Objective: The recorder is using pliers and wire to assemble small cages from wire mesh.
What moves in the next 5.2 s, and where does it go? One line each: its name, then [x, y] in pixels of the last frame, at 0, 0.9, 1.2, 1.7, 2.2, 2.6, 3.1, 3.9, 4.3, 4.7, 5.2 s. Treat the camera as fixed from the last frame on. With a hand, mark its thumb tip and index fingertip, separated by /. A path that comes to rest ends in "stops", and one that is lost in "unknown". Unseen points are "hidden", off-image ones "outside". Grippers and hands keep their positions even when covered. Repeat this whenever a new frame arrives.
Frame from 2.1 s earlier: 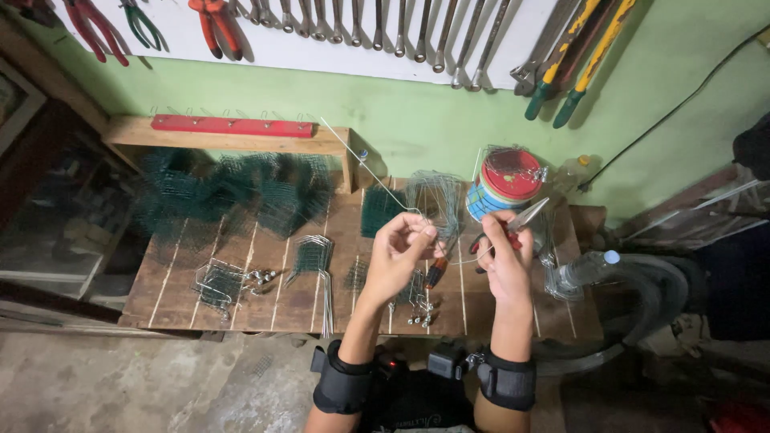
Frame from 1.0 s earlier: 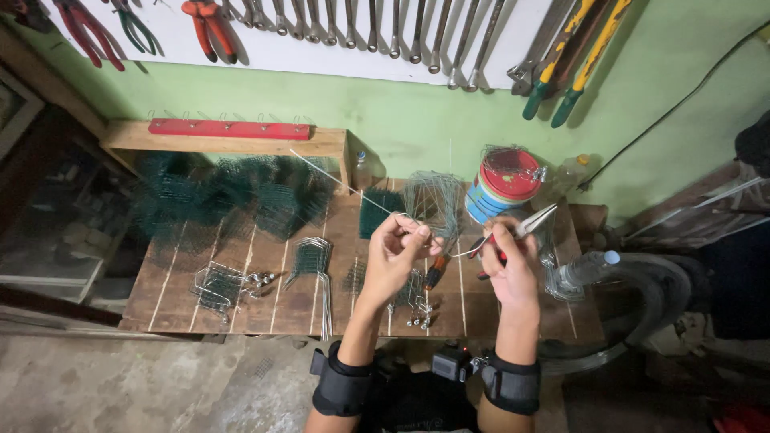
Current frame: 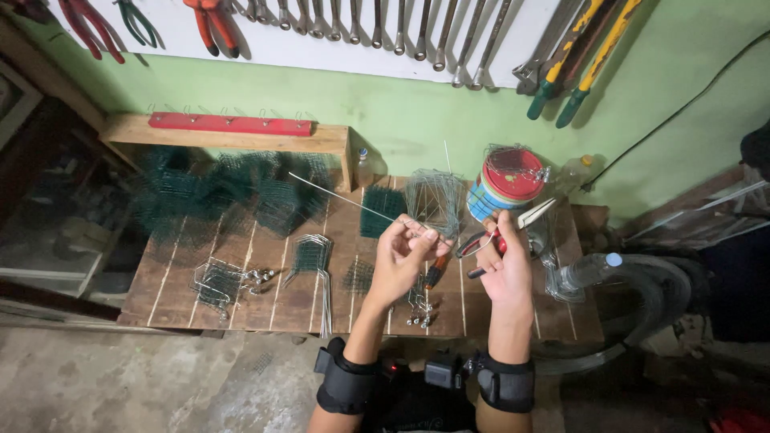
red-handled needle-nose pliers: [510, 229] [521, 230] [523, 232] [520, 233] [514, 233] [513, 233] [491, 249] [477, 252] [477, 253] [473, 257] [462, 257]
bent wire frame with mesh piece: [433, 233] [440, 234] [443, 233] [442, 232] [442, 231] [441, 229] [429, 222] [421, 223] stops
left hand: [430, 234]/[424, 236] [441, 232]/[430, 235] [442, 230]/[433, 233] [441, 228]/[433, 234] [444, 231]/[434, 236] [441, 230]/[431, 235] [418, 222]/[410, 227] [415, 223]/[407, 228] [414, 225]/[405, 230] [418, 224]/[407, 230] [411, 224]/[401, 228]
right hand: [509, 213]/[496, 218] [519, 217]/[508, 220] [516, 219]/[509, 212] [492, 229]/[494, 224] [477, 227]/[496, 229] [478, 227]/[495, 221] [454, 246]/[463, 238] [440, 246]/[450, 229] [440, 245]/[452, 227] [443, 241]/[451, 227] [439, 240]/[446, 225]

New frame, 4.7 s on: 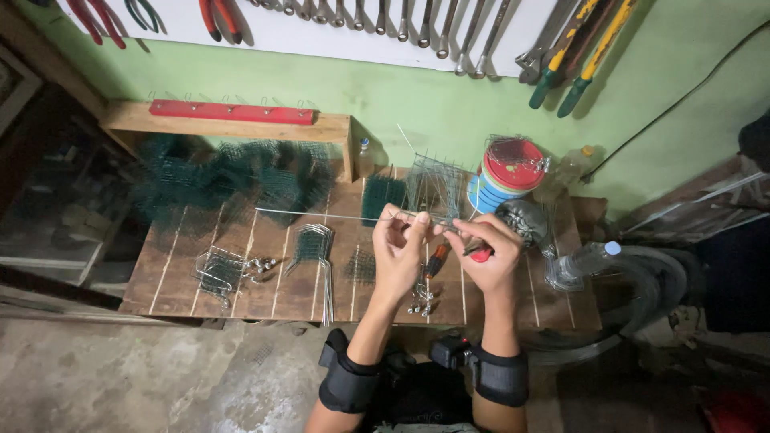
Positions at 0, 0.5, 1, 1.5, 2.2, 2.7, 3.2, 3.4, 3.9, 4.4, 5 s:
red-handled needle-nose pliers: [479, 250] [467, 251] [453, 253] [464, 250] [513, 225] [517, 225] [506, 226] [506, 224] [495, 224] [485, 221] [487, 223]
bent wire frame with mesh piece: [428, 216] [425, 215] [420, 214] [419, 210] [438, 221] [450, 214] [456, 221] [458, 221] [455, 221] [451, 221] [409, 203]
left hand: [423, 218]/[413, 223] [417, 218]/[407, 221] [411, 217]/[401, 223] [405, 216]/[396, 223] [435, 229]/[430, 224] [442, 229]/[413, 199] [460, 244]/[445, 212] [461, 247]/[455, 219] [453, 238]/[448, 213] [455, 244]/[450, 215] [412, 212]/[407, 198]
right hand: [448, 234]/[456, 220] [443, 234]/[451, 219] [442, 227]/[443, 224] [456, 216]/[459, 207] [491, 211]/[488, 208] [494, 208]/[492, 207] [481, 211]/[483, 213] [478, 212]/[484, 212] [468, 218]/[467, 208] [464, 223]/[457, 205] [465, 225]/[459, 209]

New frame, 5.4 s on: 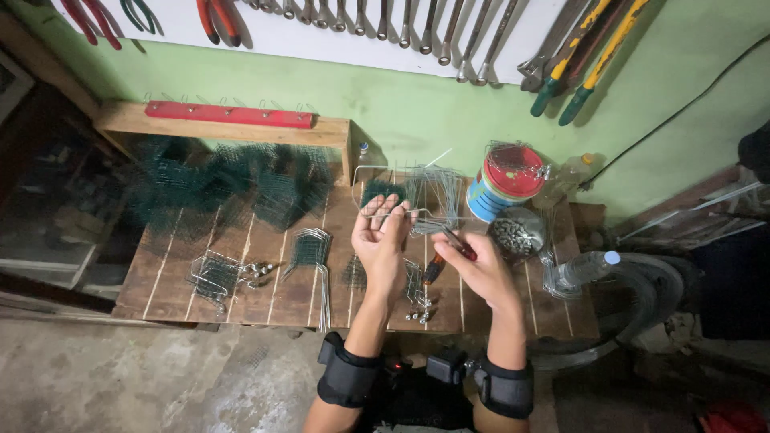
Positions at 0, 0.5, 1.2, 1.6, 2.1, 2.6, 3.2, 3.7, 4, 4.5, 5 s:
red-handled needle-nose pliers: [464, 248] [477, 228] [465, 235] [466, 233] [461, 231] [459, 230] [455, 238] [467, 237] stops
left hand: [395, 212]/[383, 198] [408, 216]/[392, 211] [396, 215]/[383, 218] [406, 220]/[394, 211] [397, 217]/[383, 202] [397, 218]/[376, 195] [403, 220]/[375, 196] [415, 223]/[382, 196] [420, 224]/[374, 189] [422, 221]/[386, 189] [426, 221]/[392, 191]
right hand: [440, 248]/[434, 241] [455, 220]/[452, 227] [440, 226]/[447, 241] [442, 224]/[445, 236] [437, 225]/[435, 233] [435, 224]/[432, 226] [426, 234]/[427, 220] [441, 231]/[434, 225] [444, 230]/[437, 226] [446, 231]/[440, 225] [440, 229]/[442, 222]

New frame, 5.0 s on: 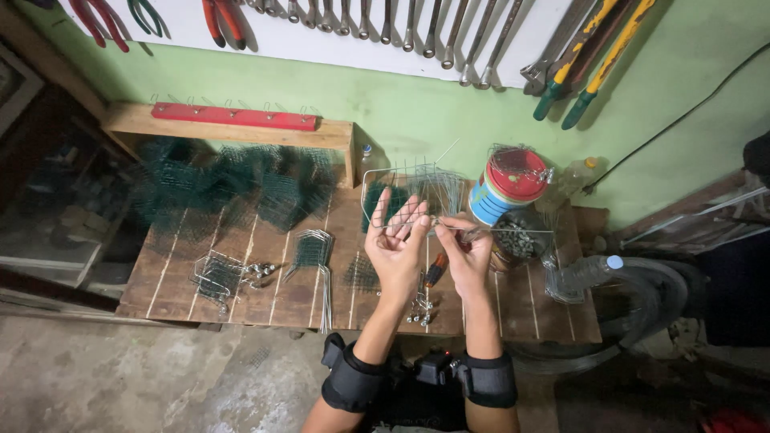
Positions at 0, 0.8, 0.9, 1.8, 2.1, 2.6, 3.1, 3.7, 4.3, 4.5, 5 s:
red-handled needle-nose pliers: [469, 238] [477, 240] [478, 238] [472, 236] [454, 245] [458, 243] [457, 244] [450, 239] [429, 246] [426, 249] [424, 251]
bent wire frame with mesh piece: [405, 197] [417, 209] [419, 211] [414, 219] [387, 207] [408, 214] [413, 216] [400, 211] [393, 220] [398, 225] [393, 215]
left hand: [423, 221]/[390, 191] [436, 231]/[407, 204] [436, 232]/[408, 206] [429, 233]/[402, 201] [410, 226]/[367, 187] [422, 241]/[395, 195] [423, 242]/[408, 201] [419, 233]/[397, 193] [412, 228]/[385, 201] [410, 228]/[396, 212] [404, 222]/[381, 192]
right hand: [438, 229]/[440, 222] [454, 231]/[452, 228] [454, 231]/[454, 232] [446, 229]/[450, 237] [431, 245]/[445, 238] [439, 243]/[451, 228] [434, 249]/[449, 230] [433, 235]/[444, 235] [430, 238]/[427, 234] [429, 231]/[418, 252] [426, 233]/[415, 248]

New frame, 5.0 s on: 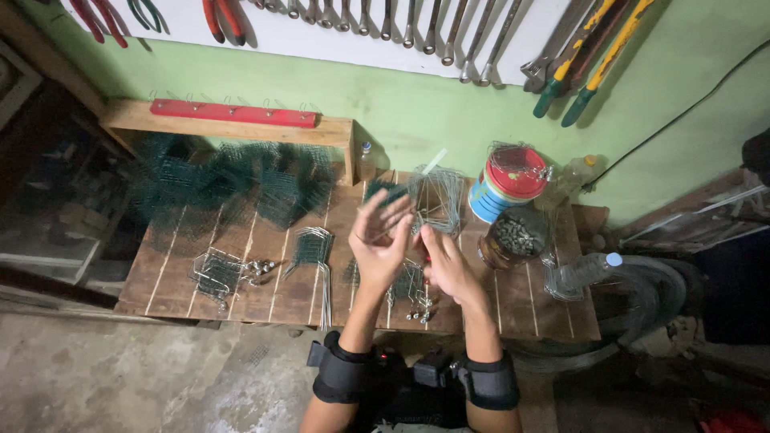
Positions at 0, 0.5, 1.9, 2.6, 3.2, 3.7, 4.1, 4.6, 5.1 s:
red-handled needle-nose pliers: [427, 248] [462, 241] [457, 241] [466, 245] [505, 230] [492, 234] [507, 231] [491, 236] [480, 248]
bent wire frame with mesh piece: [397, 212] [394, 203] [414, 206] [408, 206] [435, 223] [431, 212] [438, 221] [430, 200] [430, 202]
left hand: [408, 219]/[385, 189] [407, 221]/[381, 185] [426, 228]/[412, 193] [424, 226]/[404, 192] [418, 225]/[422, 212] [437, 229]/[424, 225] [449, 245]/[446, 219] [437, 230]/[426, 199] [440, 228]/[426, 198]
right hand: [429, 230]/[418, 245] [435, 234]/[442, 217] [439, 237]/[452, 237] [439, 239]/[450, 226] [492, 215]/[484, 222] [472, 222]/[464, 220] [493, 215]/[479, 216] [469, 224]/[470, 215] [449, 235]/[465, 221]

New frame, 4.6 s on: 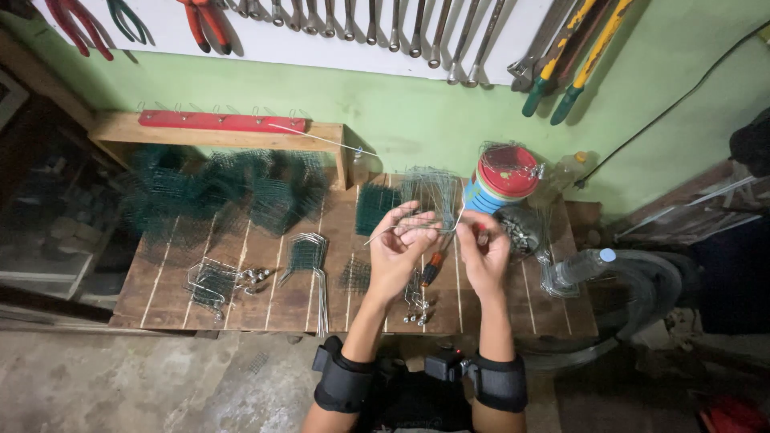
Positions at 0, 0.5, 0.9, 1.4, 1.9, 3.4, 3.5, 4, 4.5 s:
red-handled needle-nose pliers: [484, 238] [473, 252] [479, 248] [473, 239] [467, 236] [457, 238] [451, 237] [440, 241] [439, 252]
bent wire frame with mesh piece: [421, 204] [421, 206] [430, 205] [433, 205] [422, 204] [423, 204] [424, 202] [410, 201] [404, 215]
right hand: [461, 227]/[462, 218] [441, 239]/[456, 225] [453, 236]/[461, 234] [454, 233]/[455, 231] [452, 231]/[449, 230] [446, 237]/[455, 233] [448, 233]/[445, 226] [444, 234]/[433, 248] [448, 230]/[433, 253]

